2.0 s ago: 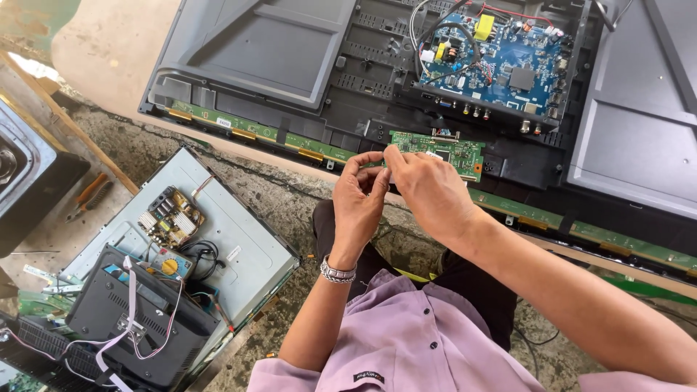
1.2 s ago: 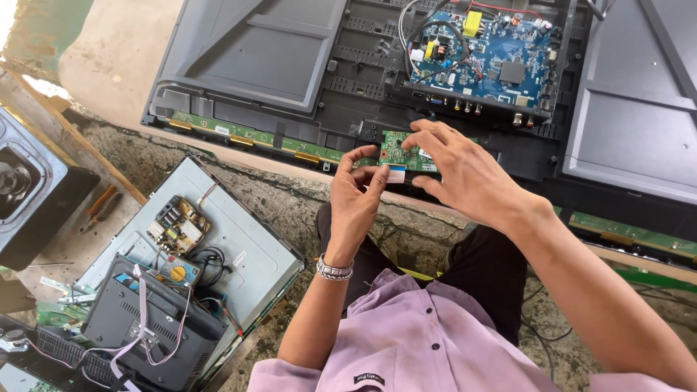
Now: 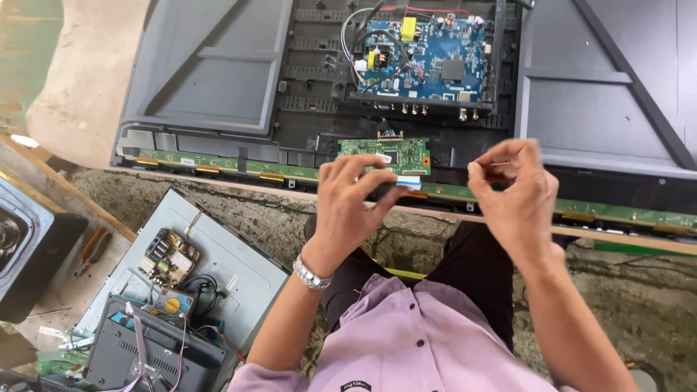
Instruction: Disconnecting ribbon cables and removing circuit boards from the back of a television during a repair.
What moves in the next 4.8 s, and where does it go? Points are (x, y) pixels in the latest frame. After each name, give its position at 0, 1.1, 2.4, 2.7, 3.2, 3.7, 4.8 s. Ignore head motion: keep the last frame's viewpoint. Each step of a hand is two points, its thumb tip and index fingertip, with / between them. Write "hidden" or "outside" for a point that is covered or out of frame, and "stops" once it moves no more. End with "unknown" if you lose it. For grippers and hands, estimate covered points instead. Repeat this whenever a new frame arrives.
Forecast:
small green circuit board: (384, 156) (380, 158) (164, 112) (212, 51) (209, 68) stops
left hand: (405, 190)/(395, 179) (345, 159)/(363, 143) (160, 145)/(144, 124) (209, 78)/(199, 46) (387, 144)/(381, 126) (370, 129)/(360, 106) (375, 149)/(370, 134)
right hand: (476, 168)/(489, 162) (400, 142)/(378, 136) (431, 180)/(411, 162) (462, 182)/(470, 175) (413, 134)/(410, 124) (420, 148)/(408, 130) (399, 142)/(394, 133)

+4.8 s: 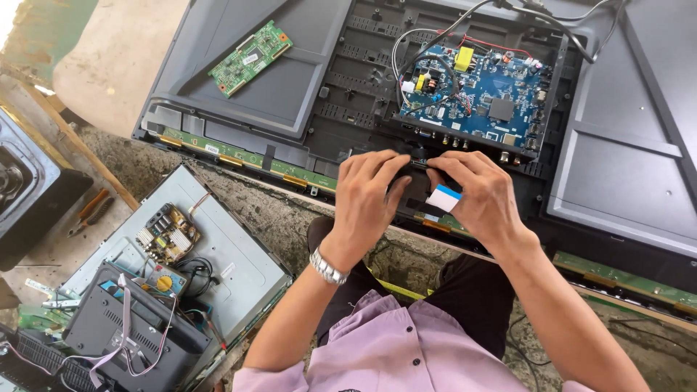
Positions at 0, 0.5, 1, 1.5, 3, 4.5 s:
black cable with metal connector: (419, 163) (425, 165) (421, 164) (423, 165) (428, 184) (425, 183)
left hand: (409, 175)/(408, 160) (416, 174)/(418, 167) (415, 175)/(418, 167) (415, 176)/(421, 166) (406, 197)/(414, 189) (431, 215)/(433, 201)
right hand: (433, 172)/(431, 163) (439, 169)/(437, 156) (432, 157)/(432, 157) (435, 159)/(438, 155) unknown

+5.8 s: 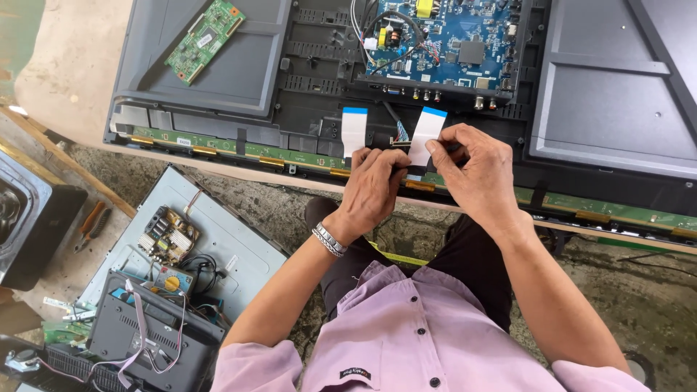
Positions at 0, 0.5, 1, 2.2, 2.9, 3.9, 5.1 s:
left hand: (405, 168)/(407, 163) (406, 171)/(412, 155) (408, 168)/(406, 163) (411, 177)/(411, 173) (414, 178)/(416, 173) (375, 168)/(379, 169) (324, 173)/(324, 156)
right hand: (433, 140)/(437, 149) (432, 140)/(435, 149) (436, 142)/(436, 151) (432, 141)/(437, 147) (430, 144)/(435, 147) (428, 143)/(437, 151) (353, 164)/(354, 164)

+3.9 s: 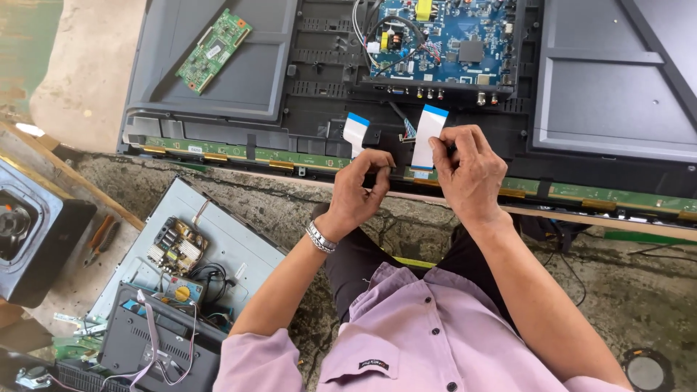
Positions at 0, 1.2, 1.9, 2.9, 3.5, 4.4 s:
white ribbon cable with blue ends: (355, 132) (360, 135) (362, 134) (362, 145) (363, 161) (368, 138)
white ribbon cable with blue ends: (428, 137) hidden hidden hidden hidden (428, 162)
left hand: (383, 165)/(387, 166) (333, 173)/(333, 157) (342, 171)/(337, 157) (364, 160)/(352, 156) (357, 162)/(351, 163) (353, 164)/(346, 163)
right hand: (434, 139)/(443, 146) (362, 164)/(362, 163) (365, 158)/(356, 143) (358, 161)/(365, 126) (377, 169)/(382, 164) (384, 222)/(380, 210)

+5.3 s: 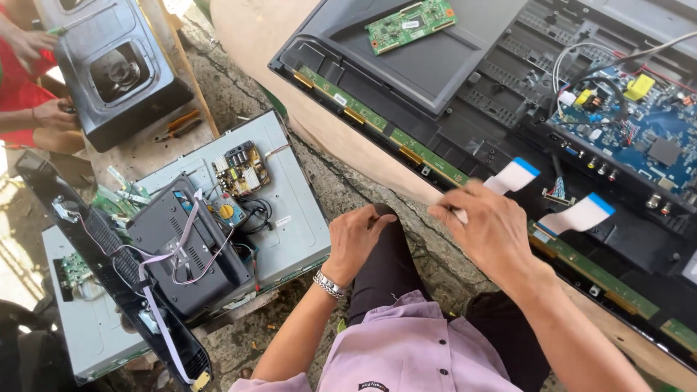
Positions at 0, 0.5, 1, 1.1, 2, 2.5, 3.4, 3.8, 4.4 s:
long narrow green circuit strip: (383, 126) (383, 126) (383, 126) (383, 126) (383, 126) (383, 126) (406, 140) stops
left hand: (387, 217)/(380, 217) (364, 222)/(368, 220) (371, 219)/(365, 220) (365, 204)/(361, 206) (385, 140)/(361, 106) (355, 132)/(351, 126) (286, 59)/(284, 61) (309, 68)/(295, 61) (296, 67)/(298, 60)
right hand: (436, 200)/(439, 205) (404, 120)/(408, 118) (404, 119)/(406, 117) (404, 118)/(406, 115) (401, 121)/(404, 119) (393, 195)/(387, 183) (321, 99)/(303, 79) (327, 100)/(302, 79) (327, 101)/(304, 78)

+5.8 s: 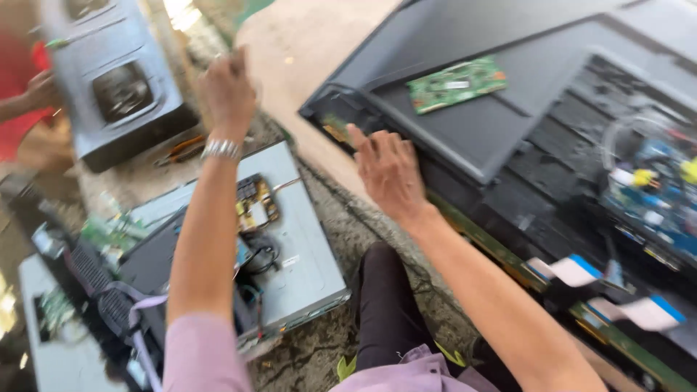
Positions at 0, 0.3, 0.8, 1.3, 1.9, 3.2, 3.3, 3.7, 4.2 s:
white ribbon cable with blue ends: (566, 271) (566, 271) (558, 259) (506, 299) (544, 277) (571, 250) (573, 248) (561, 229) (634, 299)
white ribbon cable with blue ends: (639, 314) (639, 314) (639, 314) (639, 314) (639, 314) (639, 314) (639, 314) (639, 314) (640, 295)
long narrow green circuit strip: (430, 209) (425, 191) (437, 205) (423, 206) (424, 192) stops
left hand: (247, 54)/(244, 72) (381, 209)/(398, 213) (413, 200)/(421, 187) (345, 159)/(347, 160) (397, 299)/(394, 315) (539, 255)/(552, 244) (544, 256)/(554, 246) (546, 241)/(539, 240) (620, 302)/(634, 296)
right hand: (360, 151)/(352, 125) (386, 223)/(377, 219) (559, 277)/(571, 277) (523, 291)/(530, 281) (541, 281)/(541, 274) (529, 277)/(541, 276) (530, 278)/(541, 277) (537, 316)/(551, 310) (602, 326)/(608, 321)

